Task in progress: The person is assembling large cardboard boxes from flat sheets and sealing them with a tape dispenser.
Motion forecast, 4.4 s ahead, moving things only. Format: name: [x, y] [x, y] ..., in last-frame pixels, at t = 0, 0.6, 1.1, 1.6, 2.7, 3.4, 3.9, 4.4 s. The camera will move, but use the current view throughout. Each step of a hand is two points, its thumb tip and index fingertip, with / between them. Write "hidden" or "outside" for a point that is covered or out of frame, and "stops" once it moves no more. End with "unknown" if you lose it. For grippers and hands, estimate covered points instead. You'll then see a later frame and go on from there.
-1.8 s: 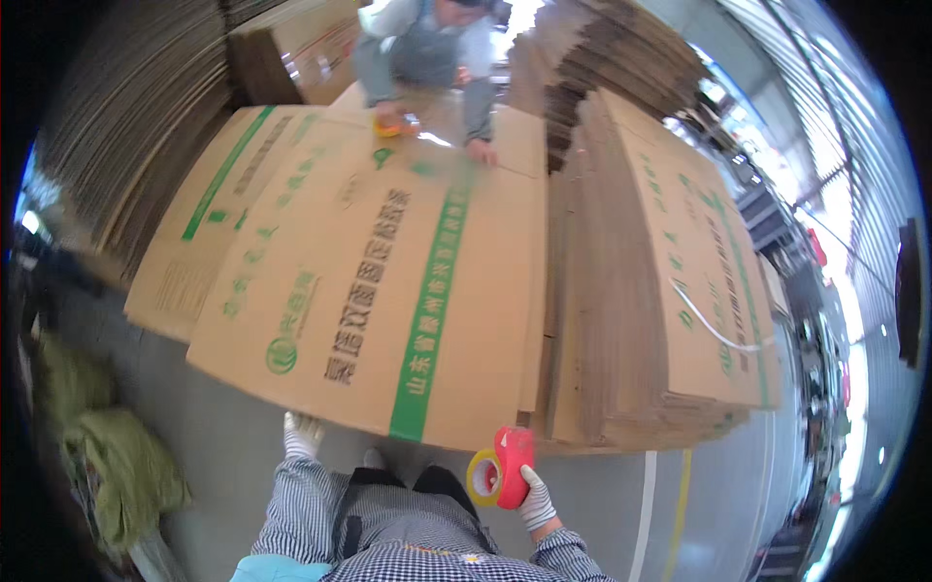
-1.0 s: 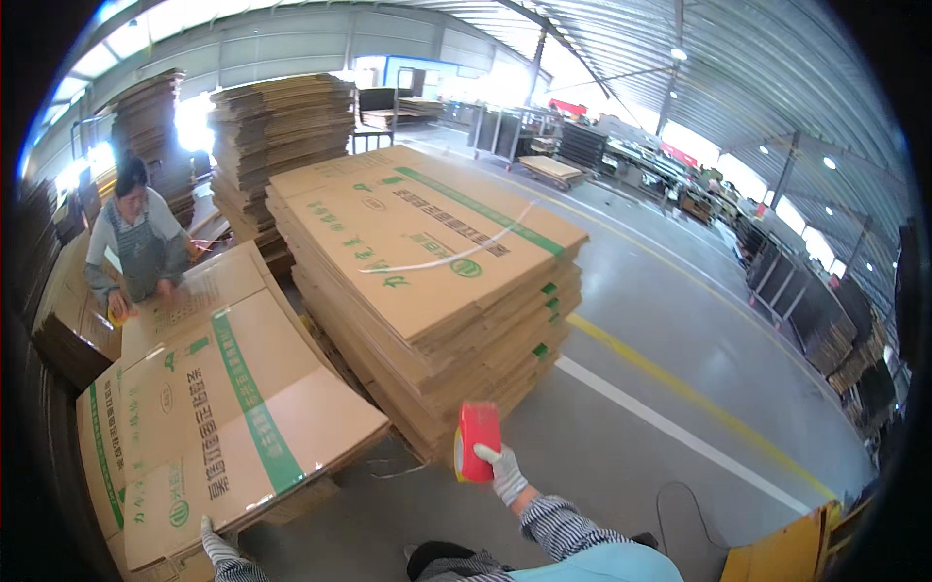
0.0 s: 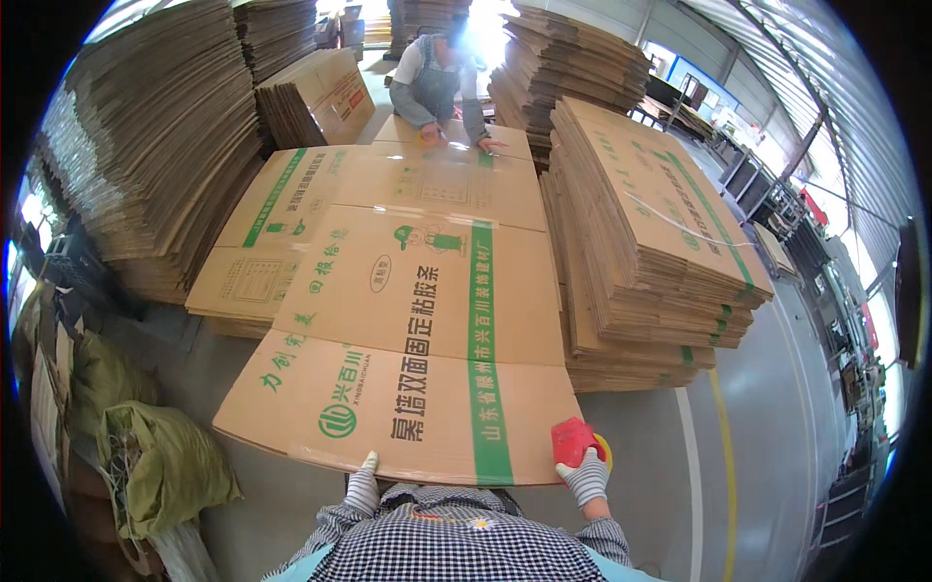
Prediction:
red tape dispenser with yellow tape roll: [578, 444] [561, 466] [553, 475] [554, 401] [526, 419] [566, 376] [517, 248] [457, 220]
flat cardboard box with green print: [415, 327] [415, 332] [413, 336] [436, 231] [457, 229] [431, 330] stops
flat cardboard box with green print: [459, 140] [459, 140] [459, 140] hidden [453, 163] [436, 249] [430, 232] [430, 232]
left hand: [372, 453]/[381, 451] [375, 461]/[379, 461] [380, 466]/[374, 457] [407, 315]/[401, 322] [401, 223]/[399, 196] [484, 352]/[483, 328] [479, 242]/[509, 256] [422, 214]/[425, 220]
right hand: [559, 469]/[589, 453] [541, 487]/[569, 469] [533, 496]/[561, 480] [541, 418]/[565, 407] [515, 428]/[527, 425] [573, 366]/[567, 372] [523, 250]/[519, 253] [462, 215]/[465, 220]

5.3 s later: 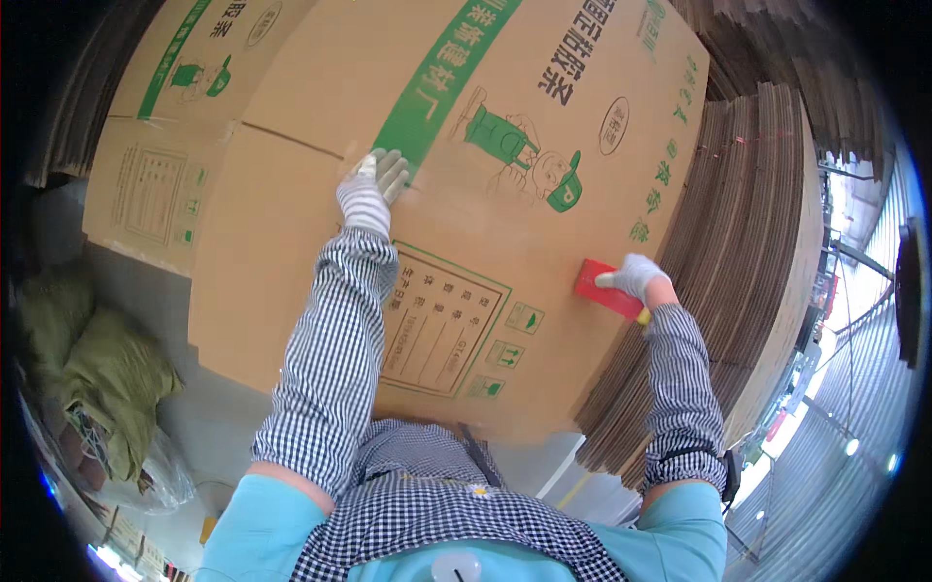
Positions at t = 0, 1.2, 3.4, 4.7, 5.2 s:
red tape dispenser with yellow tape roll: [612, 291] [534, 315] [616, 384] hidden [511, 469]
flat cardboard box with green print: [466, 182] [466, 182] [550, 67] [359, 337] [262, 178]
left hand: [377, 155]/[389, 152] [324, 187]/[351, 183] [474, 125]/[484, 126] [427, 381]/[428, 366] [225, 323]/[223, 301]
right hand: [601, 289]/[619, 280] [539, 335]/[548, 311] [606, 384]/[626, 385] [488, 472]/[497, 474] [502, 456]/[507, 455]

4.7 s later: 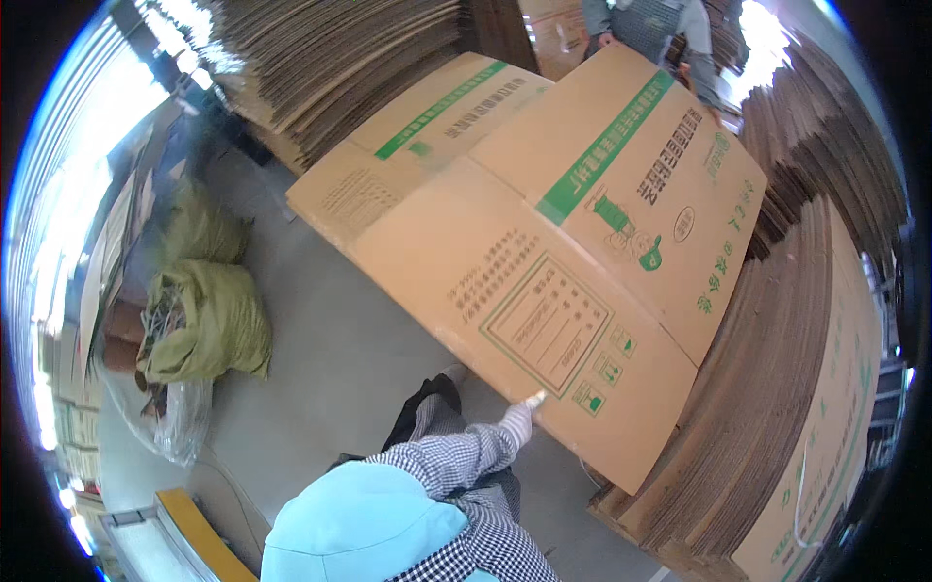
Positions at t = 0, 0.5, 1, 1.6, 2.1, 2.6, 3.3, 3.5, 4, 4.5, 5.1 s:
red tape dispenser with yellow tape roll: hidden [574, 565] [559, 581] outside outside outside [599, 535] [611, 556] [640, 535] [608, 494] [613, 495]
flat cardboard box with green print: [568, 240] [512, 199] [438, 268] stops
flat cardboard box with green print: [830, 407] [830, 407] [830, 407] [820, 503] [803, 489] [730, 415] [636, 327] [642, 354] stops
left hand: [545, 412]/[546, 413] [414, 307]/[415, 299] [664, 446]/[666, 449] [773, 547]/[753, 546] [742, 516]/[739, 513] [536, 372]/[541, 369] [470, 338]/[468, 339] [567, 422]/[567, 429] [638, 485]/[653, 507] [592, 446]/[593, 451] [508, 383]/[502, 386]
right hand: [547, 568]/[551, 579] [572, 544]/[573, 554] [590, 580]/outside outside outside outside [622, 535]/[615, 527] [626, 559]/[621, 551] [639, 560]/[644, 533] [613, 507]/[618, 495] [613, 511]/[628, 501]

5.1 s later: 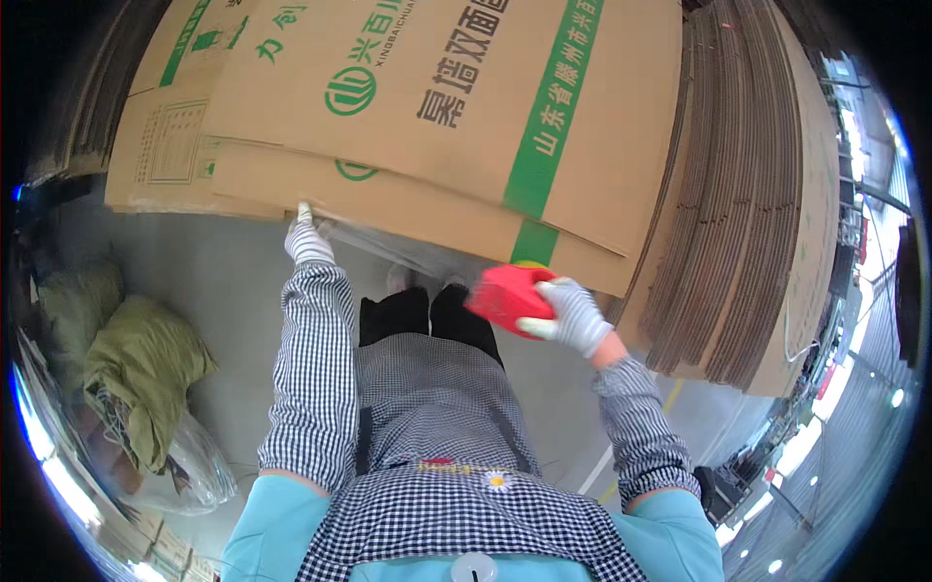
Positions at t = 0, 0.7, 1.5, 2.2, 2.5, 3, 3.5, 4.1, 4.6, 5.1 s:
red tape dispenser with yellow tape roll: [514, 298] [649, 333] [650, 380] [552, 367] [500, 335] [530, 344] [593, 318] [610, 298] [646, 318] [633, 385]
flat cardboard box with green print: [466, 87] [466, 87] [466, 87] [466, 87] [466, 87] [466, 87] [466, 87] [466, 87] [466, 87] [481, 47]
left hand: [304, 198]/[307, 205] [314, 222]/[297, 227] [603, 289]/[602, 296] [517, 331]/[546, 319] [343, 262]/[340, 254] [290, 232]/[299, 242] [287, 234]/[299, 230] [289, 221]/[267, 238] [562, 360]/[556, 349] [345, 261]/[359, 250]
right hand: [522, 325]/[543, 300] [640, 327]/[651, 322] [649, 383]/[655, 379] [569, 396]/[569, 360] [500, 352]/[524, 324] [533, 367]/[558, 345] [591, 336]/[608, 327] [598, 312]/[620, 303] [650, 327]/[648, 316] [654, 390]/[642, 369]

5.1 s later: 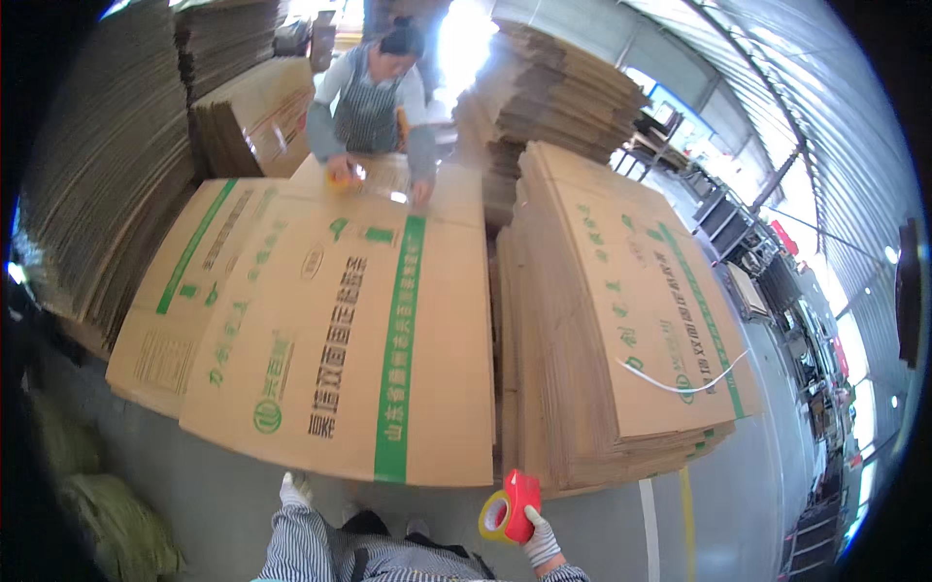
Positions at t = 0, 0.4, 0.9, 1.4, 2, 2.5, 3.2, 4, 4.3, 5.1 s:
red tape dispenser with yellow tape roll: [511, 511] [533, 519] [559, 524] [597, 581] outside outside [481, 567] [473, 580] outside outside
flat cardboard box with green print: [349, 320] [355, 328] [394, 327] [364, 507] [343, 578] [346, 554] [286, 333] [277, 347] [103, 318] [161, 395]
flat cardboard box with green print: [407, 185] [407, 185] [407, 185] [407, 185] [407, 185] hidden hidden hidden hidden [331, 368]
left hand: [282, 470]/[293, 467] [275, 445]/[289, 440] [267, 401]/[277, 402] outside/[272, 579] outside outside [231, 463]/[248, 454] [209, 450]/[211, 451] unknown
right hand: [529, 505]/[519, 498] [545, 515]/[537, 510] [571, 521]/[562, 518] outside/[598, 580] outside outside outside/[497, 579] outside outside outside/[472, 575]

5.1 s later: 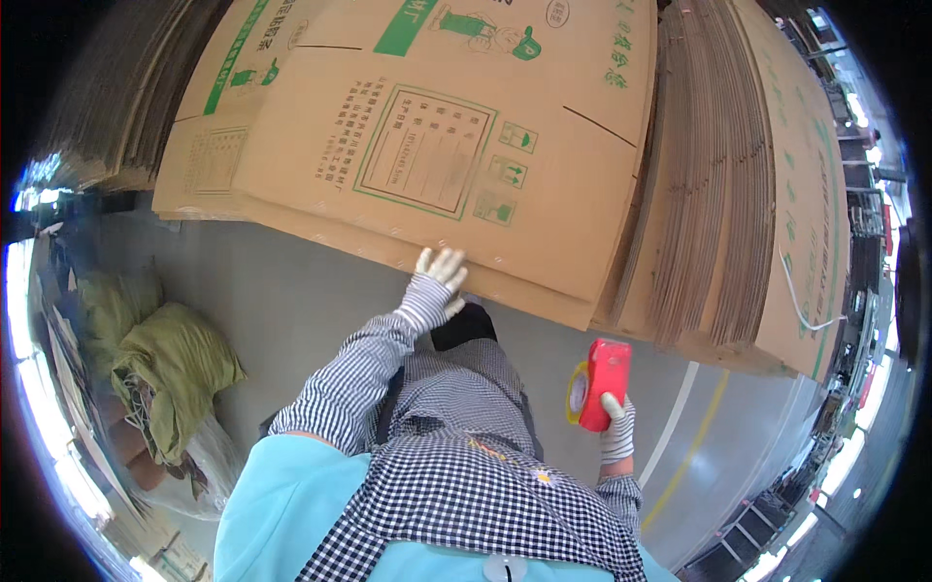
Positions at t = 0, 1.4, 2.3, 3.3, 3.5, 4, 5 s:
red tape dispenser with yellow tape roll: [600, 386] [514, 91] [479, 74] [476, 74] [469, 72] [595, 117] [553, 143]
left hand: [460, 300]/[464, 268] [459, 87]/[471, 94] [445, 65]/[461, 65] [364, 50]/[354, 50] [361, 53]/[369, 56] [356, 55]/[362, 56] [527, 101]/[539, 110]
right hand: [605, 390]/[601, 376] [533, 127]/[533, 104] [495, 121]/[503, 89] [466, 67]/[497, 73] [469, 64]/[494, 72] [577, 123]/[592, 115] [559, 146]/[571, 143]

